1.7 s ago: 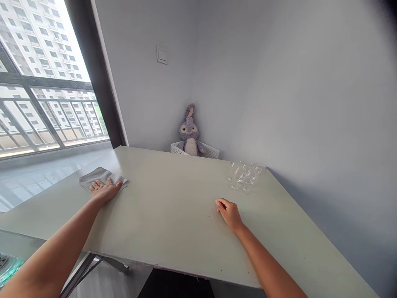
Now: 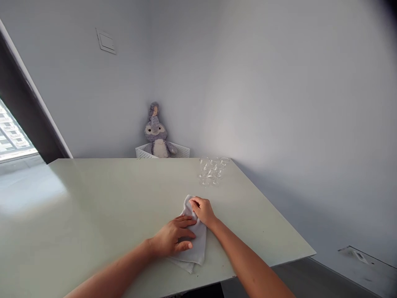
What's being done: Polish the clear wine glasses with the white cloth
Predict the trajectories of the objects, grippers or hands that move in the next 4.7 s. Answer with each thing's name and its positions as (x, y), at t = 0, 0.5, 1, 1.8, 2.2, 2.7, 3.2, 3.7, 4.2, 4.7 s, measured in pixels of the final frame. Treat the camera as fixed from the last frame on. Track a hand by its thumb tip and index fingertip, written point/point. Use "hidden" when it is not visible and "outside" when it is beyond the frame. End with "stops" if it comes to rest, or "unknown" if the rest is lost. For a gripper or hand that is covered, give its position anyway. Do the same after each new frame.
white cloth: (192, 238) (192, 231) (235, 213) (210, 232) (207, 237) stops
clear wine glass: hidden hidden hidden (206, 174) (204, 176) (205, 173) (189, 188) (187, 184) (170, 186) (154, 186)
clear wine glass: hidden hidden hidden hidden hidden hidden (204, 176) (207, 175) (175, 184) (157, 180)
left hand: (192, 248)/(197, 240) (182, 223)/(188, 224) (177, 216)/(182, 218) (175, 208)/(179, 211) (175, 210)/(179, 212) (174, 210)/(179, 212) (170, 206)/(173, 202) (189, 191)/(185, 185) (179, 195)/(178, 191) (162, 194)/(163, 191)
right hand: (192, 201)/(189, 206) (189, 212)/(193, 209) (232, 204)/(233, 200) (208, 201)/(206, 205) (207, 186)/(209, 179) (203, 183)/(204, 177) (204, 188)/(203, 182) (204, 180)/(205, 177) (175, 188)/(171, 187) (200, 182)/(198, 176)

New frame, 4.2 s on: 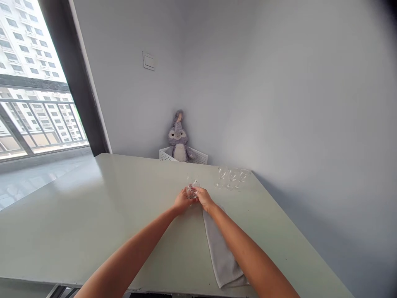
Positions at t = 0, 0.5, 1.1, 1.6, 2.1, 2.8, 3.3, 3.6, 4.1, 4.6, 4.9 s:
clear wine glass: (190, 189) (176, 186) (135, 178) (126, 182) stops
clear wine glass: (195, 187) (179, 181) (138, 174) (131, 175) stops
clear wine glass: (223, 178) (223, 179) (206, 182) (183, 187) (180, 190) (180, 190) (178, 187) (150, 185) (139, 182) (142, 180) (142, 177)
clear wine glass: (234, 180) (234, 180) (234, 180) (234, 180) (220, 183) (202, 188) (201, 188) (200, 188) (199, 187) (198, 187) (180, 192)
left hand: (197, 199)/(197, 195) (182, 195)/(182, 192) (144, 185)/(143, 180) (136, 187)/(132, 182) (138, 195)/(127, 182) (159, 202)/(158, 194) (181, 194)/(180, 192) (155, 188)/(155, 188) (144, 186)/(143, 186) (148, 190)/(146, 186) (172, 199)/(164, 190)
right hand: (194, 192)/(190, 190) (218, 189)/(216, 183) (202, 191)/(199, 187) (182, 204)/(177, 197) unknown

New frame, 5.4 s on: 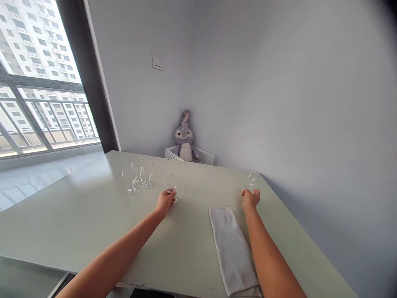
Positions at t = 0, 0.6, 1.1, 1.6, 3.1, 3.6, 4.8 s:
white cloth: (232, 251) (232, 251) (232, 251) (228, 248) (253, 181) (271, 206) (226, 195)
clear wine glass: (171, 188) (145, 182) stops
clear wine glass: (249, 184) (238, 183) (209, 189) (184, 193) (155, 192) (155, 193) (157, 190)
left hand: (177, 192)/(175, 191) (152, 189)/(150, 185) (146, 191)/(139, 189) (176, 202)/(174, 191) (159, 194)/(157, 193) stops
right hand: (245, 189)/(253, 186) (230, 188)/(234, 186) (204, 195)/(204, 190) (221, 239)/(218, 224) (242, 184)/(245, 181) (263, 213)/(264, 205) (221, 203)/(219, 196)

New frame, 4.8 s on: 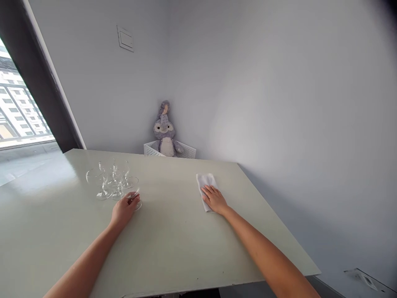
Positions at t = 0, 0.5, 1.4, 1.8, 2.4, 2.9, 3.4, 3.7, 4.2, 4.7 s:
white cloth: (207, 190) (214, 198) (177, 200) (181, 204) (173, 213) (177, 215) (186, 209) (177, 215) (177, 217) (174, 223)
clear wine glass: (134, 192) (158, 189) (172, 189) (174, 191) (172, 194) (170, 193) (172, 193) stops
left hand: (138, 197)/(138, 196) (154, 195)/(155, 194) (169, 193)/(169, 184) (173, 194)/(177, 187) (171, 189)/(174, 189) (168, 187)/(170, 187) (172, 189)/(177, 187) (171, 188)/(177, 190) (171, 189)/(176, 193) (173, 190)/(176, 195)
right hand: (203, 196)/(201, 189) (215, 187)/(214, 190) (180, 201)/(177, 191) (186, 193)/(184, 197) (173, 209)/(172, 208) (179, 202)/(176, 205) (185, 196)/(181, 200) (179, 205)/(178, 206) (175, 210)/(177, 212) (176, 207)/(176, 211)

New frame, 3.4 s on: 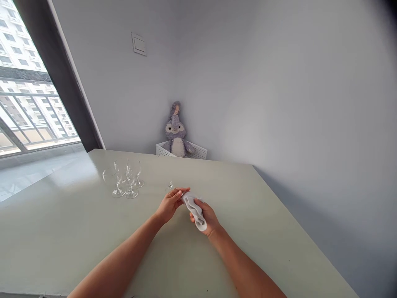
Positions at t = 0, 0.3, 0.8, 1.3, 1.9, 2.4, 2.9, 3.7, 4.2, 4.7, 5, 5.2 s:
white cloth: (195, 212) (187, 218) (187, 219) (184, 226) (186, 224) (191, 219) (194, 198) (191, 197) (194, 211) (200, 204) (201, 210) (201, 202)
clear wine glass: (181, 195) (183, 197) (182, 198) (182, 198) (183, 197) (184, 195) (181, 193) (184, 195) (186, 197) (193, 190) (191, 196) (191, 196)
left hand: (181, 191)/(187, 189) (180, 189)/(187, 192) (181, 190)/(186, 195) (183, 192)/(185, 197) (182, 192)/(185, 196) (182, 191)/(185, 190) (178, 188)/(181, 189) (189, 198)/(189, 201) (182, 192)/(186, 192) (182, 195)/(187, 193) (181, 196)/(185, 193) (183, 197)/(185, 200)
right hand: (194, 199)/(190, 203) (188, 208)/(187, 209) (184, 213)/(187, 215) (185, 210)/(185, 214) (187, 210)/(188, 214) (192, 203)/(189, 208) (197, 205)/(192, 206) (188, 207)/(190, 192) (192, 204)/(193, 192) (197, 202)/(200, 189) (197, 205)/(198, 193) (201, 198)/(202, 188)

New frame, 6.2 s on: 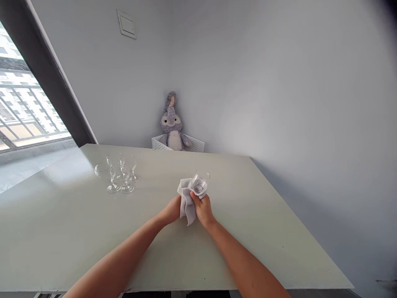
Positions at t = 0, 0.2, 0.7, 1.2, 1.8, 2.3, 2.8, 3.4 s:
white cloth: (190, 198) (193, 199) (183, 220) (185, 212) (192, 199) (183, 206) (172, 226) (182, 235)
clear wine glass: (198, 185) (199, 180) (181, 191) (178, 191) (171, 191) (173, 189) (156, 173) (192, 185)
left hand: (190, 204)/(192, 196) (179, 189)/(179, 180) (183, 197)/(189, 189) (184, 193)/(185, 187) (174, 183)/(174, 184) (174, 183)/(183, 186) (159, 173)/(158, 172) (189, 198)/(182, 183)
right hand: (192, 192)/(189, 193) (196, 189)/(194, 196) (184, 205)/(179, 208) (184, 202)/(185, 204) (196, 193)/(196, 197) (182, 206)/(180, 203) (166, 233)/(171, 214) (193, 193)/(192, 192)

